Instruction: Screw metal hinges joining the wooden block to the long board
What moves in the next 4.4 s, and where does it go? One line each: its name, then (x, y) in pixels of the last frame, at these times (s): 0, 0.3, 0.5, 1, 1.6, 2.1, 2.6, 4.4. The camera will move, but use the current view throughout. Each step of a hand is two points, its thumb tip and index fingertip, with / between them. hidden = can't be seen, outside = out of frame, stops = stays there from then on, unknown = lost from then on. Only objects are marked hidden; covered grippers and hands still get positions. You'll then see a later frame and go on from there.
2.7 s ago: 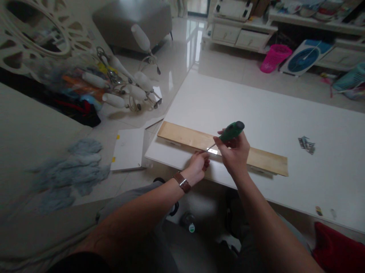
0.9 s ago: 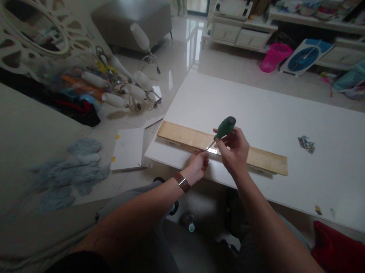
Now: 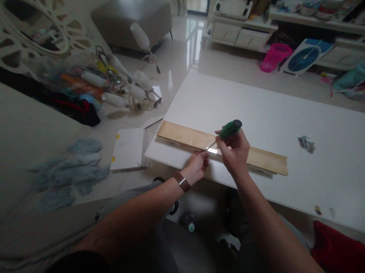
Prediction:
green-handled screwdriver: (227, 131) (229, 133) (227, 132) (225, 130) (226, 132) (226, 131) (233, 136) (230, 135)

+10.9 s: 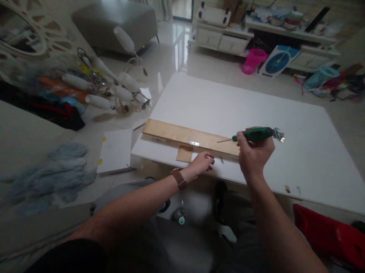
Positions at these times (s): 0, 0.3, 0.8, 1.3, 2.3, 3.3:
green-handled screwdriver: (251, 136) (256, 146) (270, 155) (266, 151) (279, 145) (258, 139)
small metal screw: hidden hidden hidden hidden (228, 154) (219, 154)
left hand: (214, 162)/(214, 159) (216, 168)/(222, 168) (216, 163)/(218, 164) (220, 163)/(218, 164) (226, 155)/(227, 156) (219, 156)/(220, 157)
right hand: (238, 132)/(246, 131) (246, 146)/(250, 146) (259, 155)/(263, 155) (257, 151)/(259, 152) (265, 140)/(271, 142) (245, 136)/(250, 137)

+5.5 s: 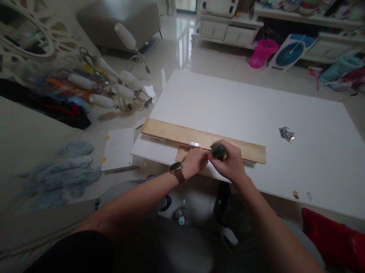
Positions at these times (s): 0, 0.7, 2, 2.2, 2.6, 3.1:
green-handled screwdriver: (218, 152) (218, 152) (218, 151) (217, 150) (219, 149) (227, 148)
left hand: (205, 158)/(207, 160) (205, 159)/(208, 160) (205, 159)/(206, 160) (205, 160)/(206, 160) (204, 158)/(205, 157) (188, 155)/(177, 155)
right hand: (211, 154)/(212, 153) (211, 153)/(212, 152) (211, 153)/(212, 152) (211, 153)/(212, 152) (211, 151)/(214, 152) (218, 149)/(221, 151)

